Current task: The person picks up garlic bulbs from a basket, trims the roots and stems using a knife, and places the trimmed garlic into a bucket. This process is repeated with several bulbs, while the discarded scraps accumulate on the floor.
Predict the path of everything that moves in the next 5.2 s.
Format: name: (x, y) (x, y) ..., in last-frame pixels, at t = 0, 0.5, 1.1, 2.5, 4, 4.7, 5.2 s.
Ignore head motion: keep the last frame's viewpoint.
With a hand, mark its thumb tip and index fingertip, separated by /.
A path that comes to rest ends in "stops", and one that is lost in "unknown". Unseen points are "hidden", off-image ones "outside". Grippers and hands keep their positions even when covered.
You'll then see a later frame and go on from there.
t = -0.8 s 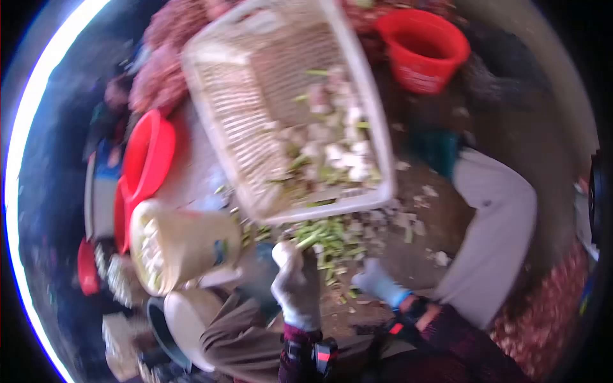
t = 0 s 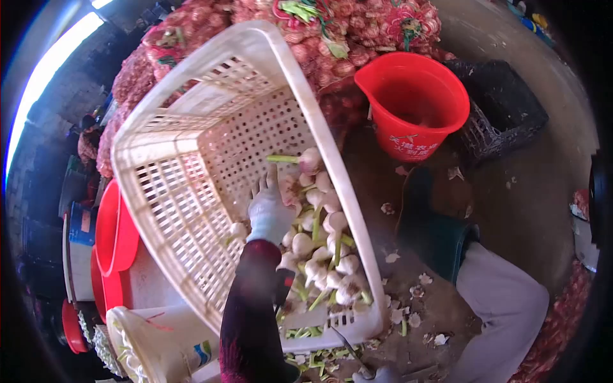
knife: (349, 348) (360, 347) outside (336, 368) (396, 347) (367, 362) outside
pinkish garlic bulb: (289, 190) (261, 330) outside (132, 379) hidden hidden hidden
large pinkish-white garlic bulb: (309, 160) (309, 160) (309, 160) (309, 160) (288, 212) (271, 341) outside
left hand: (286, 204)/(270, 174) (262, 337)/(260, 311) outside (131, 382)/(128, 372) (288, 221)/(270, 211) (289, 347)/(270, 305) outside
right hand: (355, 374)/(365, 375) outside/(363, 374) outside outside (380, 374)/(386, 373) outside/(375, 377) outside

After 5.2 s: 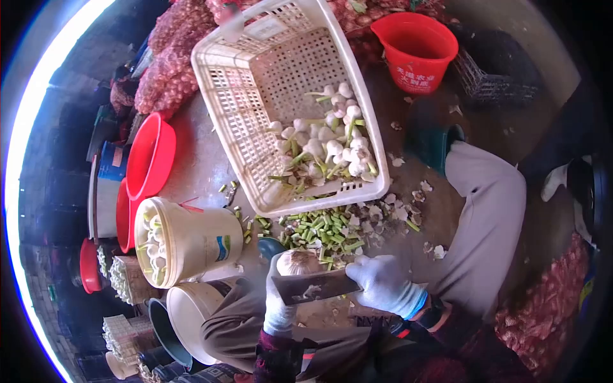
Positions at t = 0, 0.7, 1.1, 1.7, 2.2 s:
knife: (318, 285) (341, 251) (336, 237) (338, 240) (353, 221)
large pinkish-white garlic bulb: (297, 263) (282, 278) (285, 250) (174, 266) hidden
left hand: (289, 272)/(291, 251) (306, 295)/(284, 264) (303, 264)/(283, 246) (181, 262)/(183, 258) (312, 156)/(309, 138)
right hand: (358, 283)/(357, 276) (368, 263)/(366, 259) (347, 263)/(350, 264) (352, 269)/(353, 262) (356, 249)/(360, 245)

